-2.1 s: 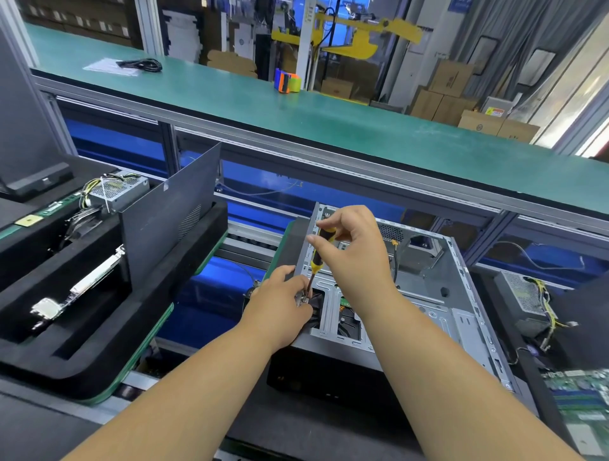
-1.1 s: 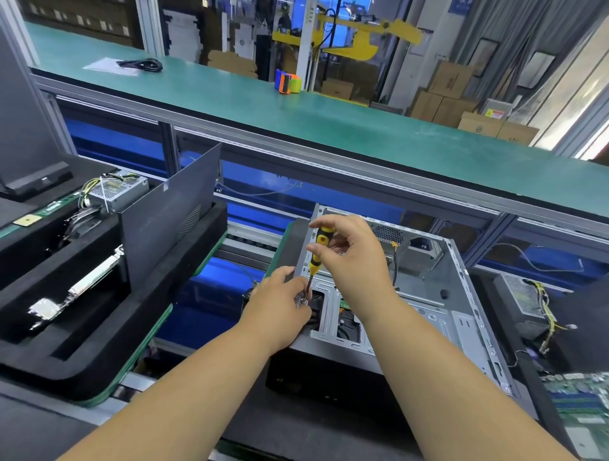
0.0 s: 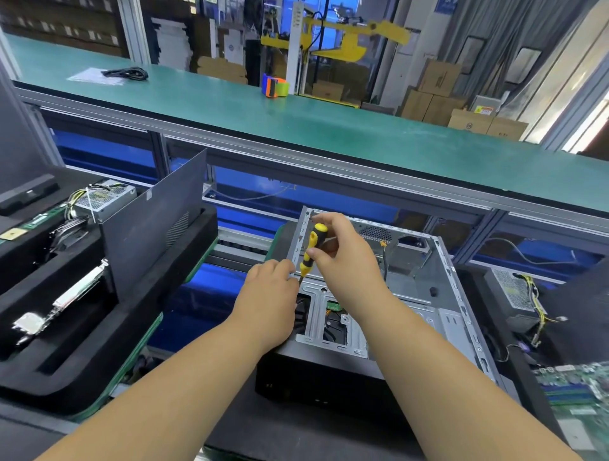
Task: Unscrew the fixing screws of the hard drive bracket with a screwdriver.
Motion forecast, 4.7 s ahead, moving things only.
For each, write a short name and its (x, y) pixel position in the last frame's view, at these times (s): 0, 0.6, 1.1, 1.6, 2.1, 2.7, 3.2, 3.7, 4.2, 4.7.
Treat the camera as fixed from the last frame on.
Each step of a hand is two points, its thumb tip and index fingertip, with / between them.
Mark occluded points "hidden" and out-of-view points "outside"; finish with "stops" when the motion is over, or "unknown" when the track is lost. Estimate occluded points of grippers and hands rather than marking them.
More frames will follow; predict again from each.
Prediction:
yellow and black screwdriver: (308, 258) (330, 245) (392, 267) (549, 304) outside (562, 382) (541, 410) stops
left hand: (296, 296)/(297, 280) (293, 274)/(290, 277) (343, 279)/(341, 272) (505, 331)/(511, 331) (583, 379)/(590, 381) (554, 388)/(566, 393) (550, 389)/(561, 396) (559, 386)/(571, 394) (589, 372)/outside (461, 308)/(475, 305)
right hand: (309, 248)/(309, 222) (341, 233)/(348, 210) (413, 253)/(408, 263) (566, 316)/(559, 316) outside (556, 389)/(564, 398) (548, 416)/(546, 402) (545, 411)/(550, 399) (554, 349)/(548, 340) (458, 294)/(455, 291)

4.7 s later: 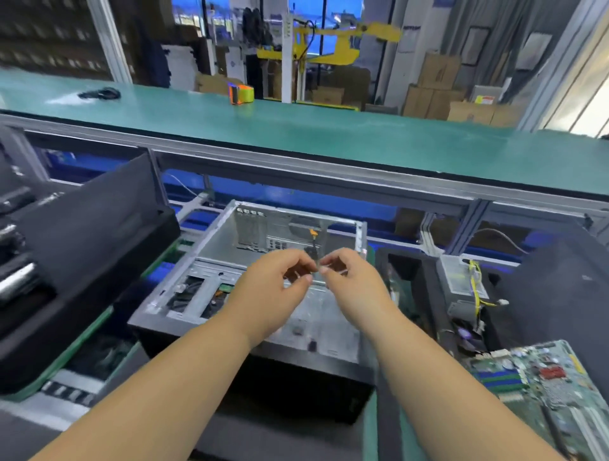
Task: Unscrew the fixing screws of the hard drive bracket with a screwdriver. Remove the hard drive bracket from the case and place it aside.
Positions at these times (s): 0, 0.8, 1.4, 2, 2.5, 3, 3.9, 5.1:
hard drive with green circuit board: (215, 299) (212, 301) (210, 298) (215, 290) (229, 275) (238, 243) (259, 202) (514, 307)
left hand: (307, 277)/(317, 273) (196, 275)/(214, 252) (207, 271)/(230, 247) (233, 241)/(245, 234) (234, 241)/(245, 236) (233, 237)/(239, 215) (232, 194)/(243, 203) (416, 274)/(427, 272)
right hand: (322, 267)/(319, 264) (225, 286)/(232, 260) (222, 290)/(229, 259) (237, 250)/(242, 256) (246, 256)/(250, 261) (263, 238)/(267, 246) (307, 199)/(300, 204) (528, 293)/(541, 306)

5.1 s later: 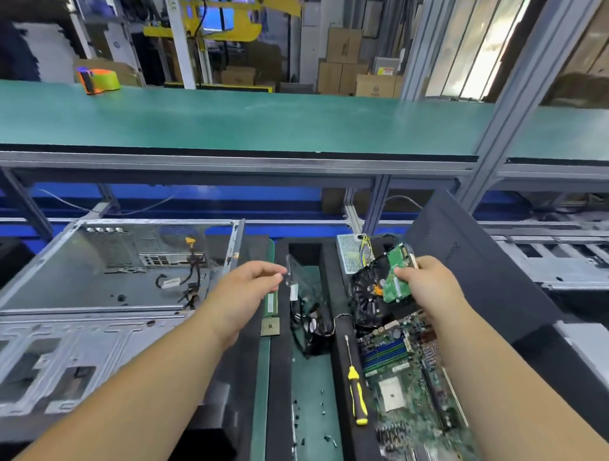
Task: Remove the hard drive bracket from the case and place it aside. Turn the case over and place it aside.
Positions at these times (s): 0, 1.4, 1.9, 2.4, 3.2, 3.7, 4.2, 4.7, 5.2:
hard drive with green circuit board: (383, 287) (381, 309) (329, 339) (308, 351) (314, 343) stops
open black computer case: (114, 309) (114, 309) (114, 309) (114, 309) (114, 309) (125, 318) (125, 316) (119, 239) (132, 221)
left hand: (277, 277)/(288, 273) (289, 282)/(303, 277) (279, 291)/(292, 287) (218, 297)/(234, 289) (171, 287)/(184, 281) (32, 272)/(24, 251) (20, 306)/(28, 309) (11, 241)/(16, 233) (30, 241)/(25, 212)
right hand: (398, 268)/(411, 278) (393, 290)/(407, 291) (332, 322)/(353, 321) (313, 334)/(321, 333) (273, 292)/(283, 301) (204, 279)/(238, 279) (225, 293)/(244, 294) (231, 236)/(224, 230) (232, 239)/(230, 219)

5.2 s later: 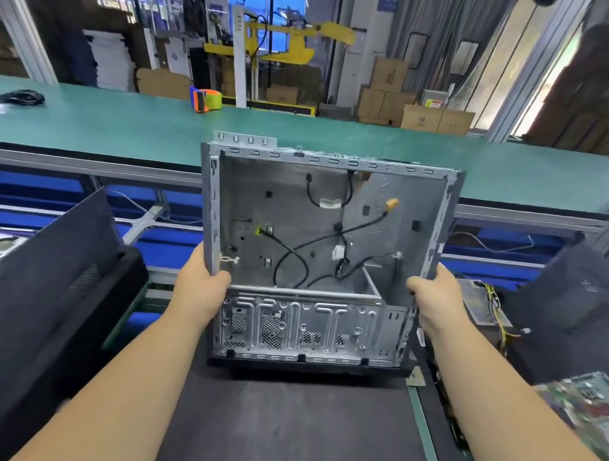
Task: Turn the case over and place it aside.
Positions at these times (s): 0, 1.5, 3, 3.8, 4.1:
open black computer case: (322, 261) (316, 275) (327, 241) (326, 265) (326, 265)
left hand: (223, 271)/(223, 242) (221, 365)/(212, 352) (236, 352)/(223, 315) (243, 342)/(242, 328) (316, 365)/(327, 359)
right hand: (412, 288)/(413, 268) (381, 366)/(402, 343) (369, 339)/(374, 330) (403, 375)/(397, 357) (473, 404)/(466, 397)

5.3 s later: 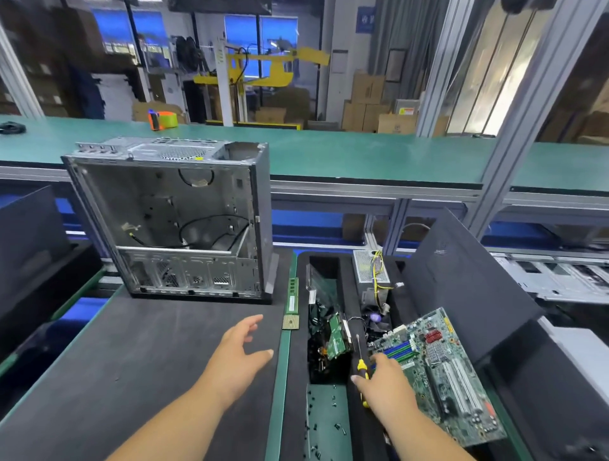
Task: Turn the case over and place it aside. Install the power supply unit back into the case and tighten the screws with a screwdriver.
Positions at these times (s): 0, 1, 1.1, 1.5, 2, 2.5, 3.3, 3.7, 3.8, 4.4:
yellow and black screwdriver: (363, 370) (424, 358) (429, 355) (458, 342) outside outside outside outside outside outside
open computer case with power supply: (566, 328) (566, 328) (566, 328) (566, 328) (566, 328) outside outside outside outside outside
left hand: (269, 350)/(264, 314) (390, 319)/(405, 329) (391, 315)/(407, 324) (408, 303)/(422, 311) (571, 357)/(592, 359) outside outside outside outside outside
right hand: (353, 374)/(370, 359) (425, 368)/(417, 361) (426, 362)/(424, 360) (455, 348)/(457, 342) outside outside outside outside outside outside

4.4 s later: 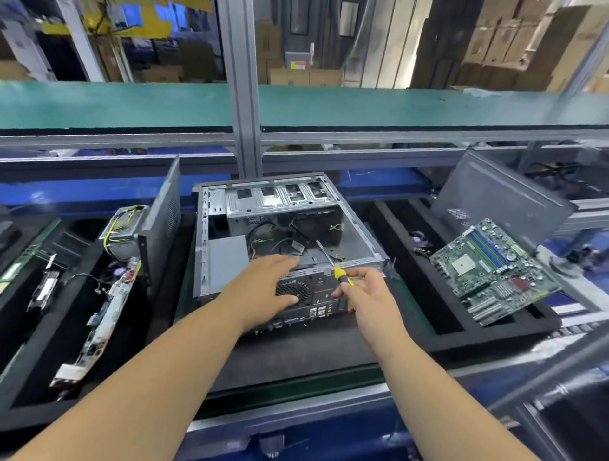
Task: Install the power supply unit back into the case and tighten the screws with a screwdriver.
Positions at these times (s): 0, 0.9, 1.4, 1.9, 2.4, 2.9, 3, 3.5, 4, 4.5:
yellow and black screwdriver: (340, 274) (337, 309) (333, 313) (329, 315) (331, 311) (326, 319) (326, 318) (329, 311) (324, 319) (325, 312)
left hand: (297, 295)/(297, 252) (301, 274)/(315, 259) stops
right hand: (344, 284)/(344, 276) (345, 321)/(340, 310) (341, 324)/(337, 313) (335, 313)/(316, 324) (329, 312)/(326, 313) (327, 313)/(309, 325) (326, 313)/(311, 323) (328, 308)/(330, 326) (324, 310)/(309, 324) (322, 311)/(327, 325)

